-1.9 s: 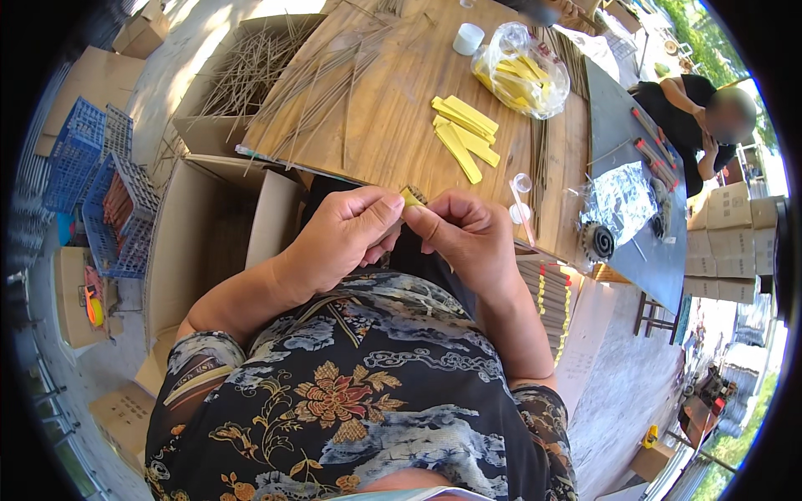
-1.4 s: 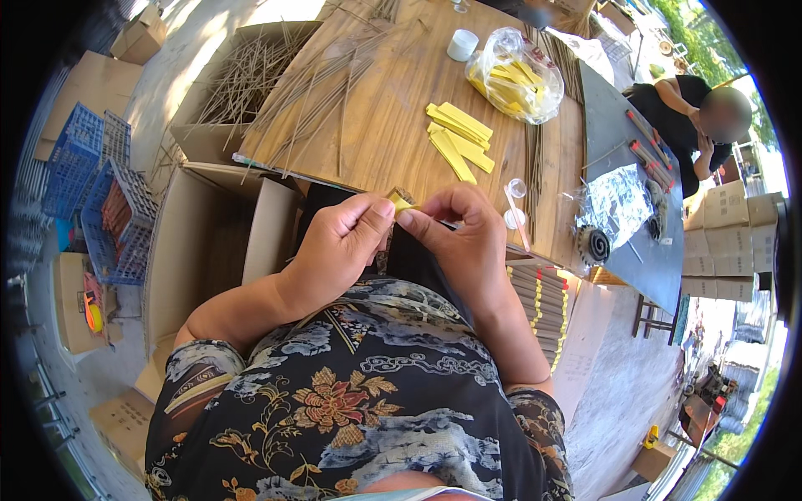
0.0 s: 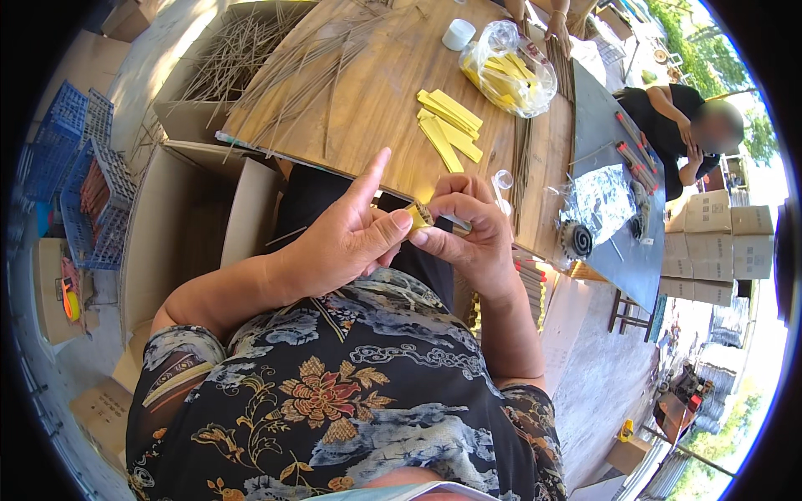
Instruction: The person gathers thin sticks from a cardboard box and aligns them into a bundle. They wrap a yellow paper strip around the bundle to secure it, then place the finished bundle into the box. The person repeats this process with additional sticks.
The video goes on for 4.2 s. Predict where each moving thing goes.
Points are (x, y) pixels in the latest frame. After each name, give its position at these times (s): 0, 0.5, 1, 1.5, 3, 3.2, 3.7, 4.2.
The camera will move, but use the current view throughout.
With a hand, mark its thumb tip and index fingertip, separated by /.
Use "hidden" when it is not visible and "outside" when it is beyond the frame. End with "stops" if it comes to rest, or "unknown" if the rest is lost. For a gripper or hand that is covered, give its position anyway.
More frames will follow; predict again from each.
bundle of brown sticks with yellow bands: (419, 220) (415, 220) (408, 207) (428, 233) (402, 211) (409, 206) (382, 256) (375, 271)
yellow paper strip: (416, 218) (420, 223) (405, 187) (411, 205) (409, 223) (408, 207) (401, 237) (402, 253)
left hand: (408, 214)/(385, 160) (410, 214)/(391, 168) (407, 207)/(372, 146) (424, 236)/(396, 174) (400, 211)/(398, 161) (398, 214)/(400, 191) (389, 226)/(404, 228) (395, 220)/(417, 245)
right hand: (414, 237)/(429, 214) (412, 241)/(432, 244) (413, 221)/(420, 213) (428, 251)/(416, 226) (444, 257)/(449, 203) (395, 236)/(418, 229) (409, 251)/(422, 248) (409, 274)/(417, 222)

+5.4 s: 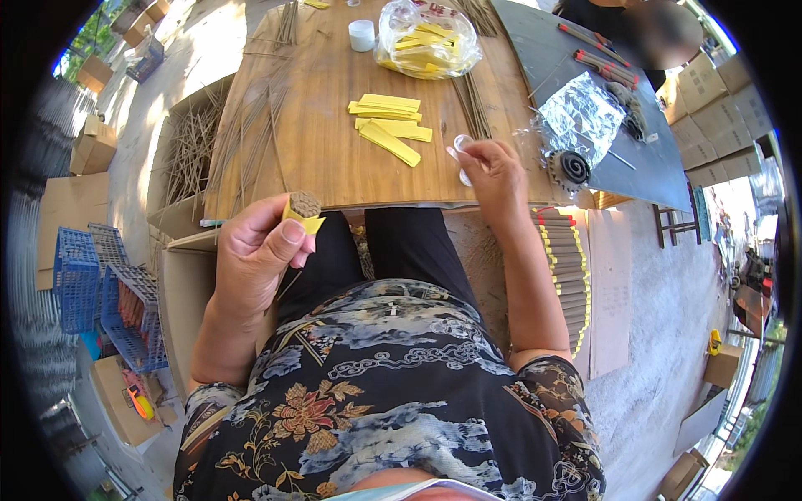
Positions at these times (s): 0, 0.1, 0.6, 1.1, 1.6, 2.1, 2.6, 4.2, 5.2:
bundle of brown sticks with yellow bands: (302, 210) (313, 213) (338, 210) (349, 214) (342, 205) (295, 253) (286, 261) (280, 266) (283, 249)
yellow paper strip: (303, 222) (314, 225) (338, 221) (346, 223) (342, 216) (315, 173) (300, 173) (287, 178) (284, 172)
pink glue spatula: (456, 157) (467, 169) (485, 162) (487, 180) (493, 182) (403, 174) (351, 187) (350, 186) (466, 165)
left hand: (300, 227)/(316, 214) (309, 230)/(321, 209) (338, 224)/(342, 206) (347, 227)/(347, 211) (335, 214)/(344, 212) (283, 168)/(321, 175) (274, 174)/(315, 174) (257, 173)/(294, 186) (264, 171)/(294, 164)
right hand: (456, 167)/(466, 161) (481, 176)/(493, 175) (506, 190)/(503, 190) (503, 185)/(500, 190) (514, 189)/(513, 188) (451, 185)/(439, 185) (404, 189)/(390, 188) (412, 206)/(405, 181) (475, 183)/(478, 179)

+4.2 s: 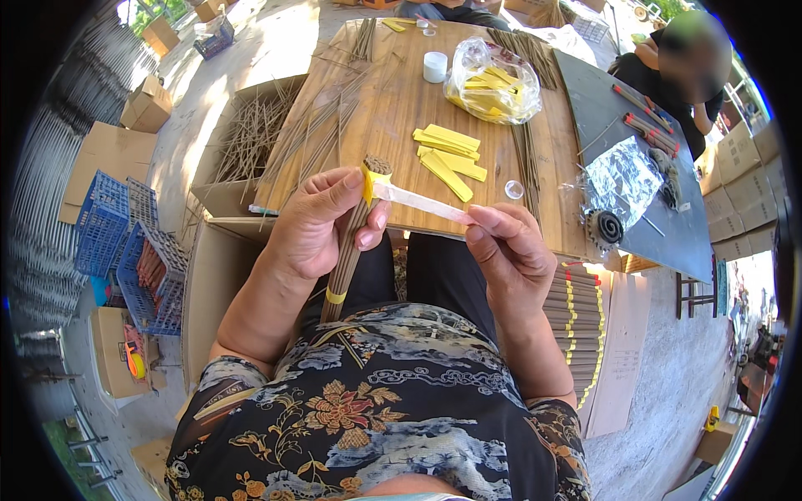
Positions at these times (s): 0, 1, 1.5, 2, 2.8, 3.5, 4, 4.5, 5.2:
bundle of brown sticks with yellow bands: (346, 259) (353, 245) (391, 240) (397, 222) (393, 207) (390, 207) (381, 201) (381, 169) (373, 179)
yellow paper strip: (372, 183) (370, 176) (415, 167) (396, 171) (375, 160) hidden hidden hidden hidden
pink glue spatula: (425, 204) (513, 210) (518, 219) stops
left hand: (346, 170)/(376, 192) (355, 170)/(378, 172) (396, 162)/(422, 167) (412, 172)/(417, 185) (411, 153)/(406, 144) (408, 138)/(408, 100) (399, 130)/(387, 88) (396, 125)/(361, 89) (351, 89)/(333, 73)
right hand: (474, 234)/(474, 211) (518, 228)/(522, 225) (407, 269)/(422, 196) (371, 235)/(379, 193) (372, 213)/(376, 190) (368, 226)/(362, 201) (357, 204)/(357, 192) (366, 194)/(372, 165) (364, 204)/(396, 137)

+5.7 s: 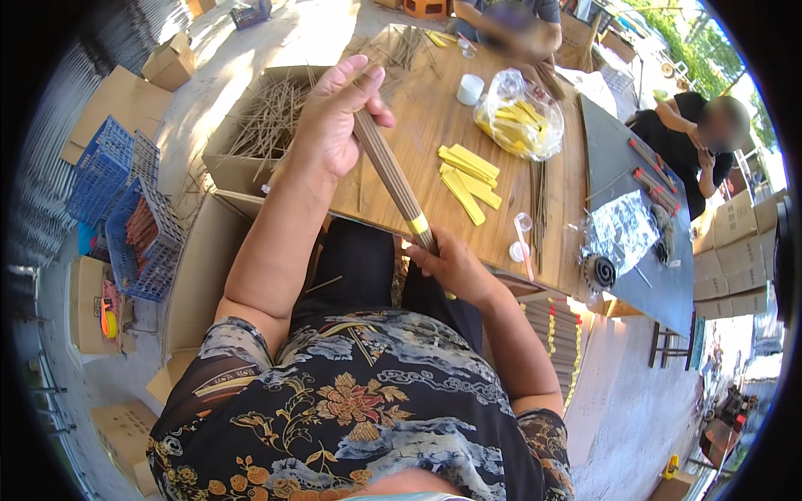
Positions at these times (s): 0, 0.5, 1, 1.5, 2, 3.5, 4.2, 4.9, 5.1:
bundle of brown sticks with yellow bands: (401, 194) (404, 181) (401, 191) (393, 178) (360, 167) (447, 232) (413, 291) (414, 275) (418, 274)
yellow paper strip: hidden (347, 96) (365, 45) (362, 29) (284, 55) (381, 120) (374, 199) (360, 203) (370, 210)
left hand: (375, 67)/(370, 60) (370, 87)/(379, 96) (422, 148)/(435, 141) (413, 124)/(428, 129) (349, 96)/(368, 107) (378, 296)/(354, 195) (361, 244)/(381, 218) (350, 230)/(389, 212) (350, 190)/(381, 211)
right hand: (411, 251)/(420, 250) (416, 242)/(431, 238) (402, 244)/(403, 250) (387, 246)/(395, 256) (421, 271)/(411, 267) (461, 318)/(474, 314) (420, 344)/(426, 331) (438, 310)/(454, 305) (434, 316)/(450, 298)

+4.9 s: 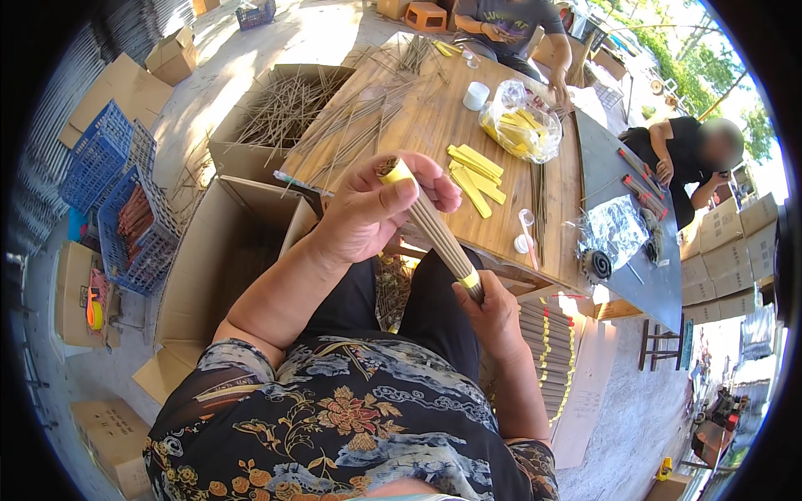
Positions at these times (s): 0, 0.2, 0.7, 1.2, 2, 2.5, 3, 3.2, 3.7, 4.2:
bundle of brown sticks with yellow bands: (445, 244) (449, 244) (471, 261) (469, 261) (465, 290) (445, 253) (442, 247) (445, 250) (437, 250) (434, 228)
yellow paper strip: (397, 174) (406, 182) (425, 201) (422, 208) hidden hidden hidden hidden hidden hidden
left hand: (408, 181)/(439, 172) (402, 151)/(427, 175) (454, 226)/(477, 174) (430, 234)/(467, 170) (447, 208)/(482, 184) (435, 140)/(442, 138) (424, 131)/(429, 130) (417, 116)/(432, 114) (435, 124)/(442, 113) (430, 131)/(419, 122)
right hand: (458, 290)/(472, 285) (455, 294)/(468, 278) (474, 304)/(485, 295) (481, 302)/(496, 285) (434, 310)/(434, 306) (422, 264)/(442, 258) (421, 253)/(439, 252) (413, 268)/(430, 252) (413, 260)/(427, 261) (427, 245)/(446, 246)

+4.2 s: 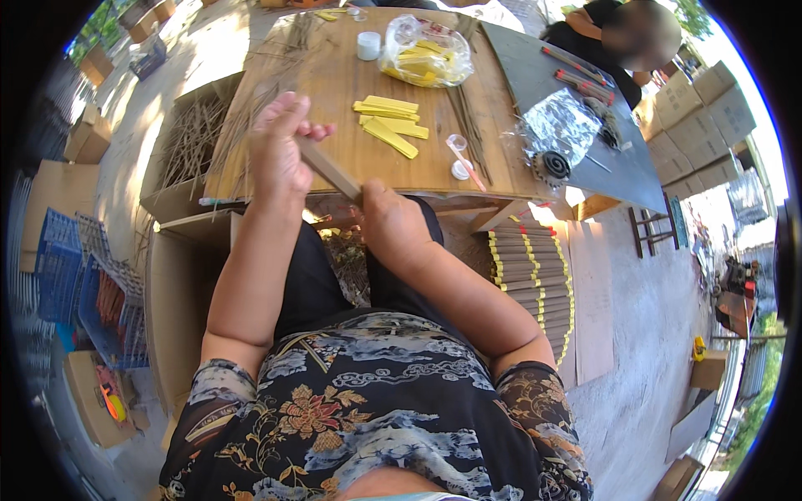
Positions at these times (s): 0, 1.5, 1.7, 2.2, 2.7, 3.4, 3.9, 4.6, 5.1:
bundle of brown sticks with yellow bands: (351, 190) (496, 201) (592, 283) (536, 296) hidden hidden hidden hidden hidden
yellow paper strip: hidden (496, 67) (652, 244) (574, 291) hidden hidden hidden hidden hidden
left hand: (305, 98)/(298, 94) (411, 95)/(437, 73) (431, 120)/(434, 111) (304, 128)/(308, 120) (249, 158)/(252, 160) (248, 334)/(249, 332) (284, 324)/(281, 325) (292, 323)/(290, 322) (290, 325)/(290, 324)
right hand: (354, 210)/(373, 203) (503, 258)/(495, 242) (589, 287)/(579, 279) (537, 291)/(534, 300) (521, 308)/(519, 308) (480, 225)/(476, 221) (465, 197)/(462, 193) (465, 201)/(463, 197) (473, 202)/(471, 198)

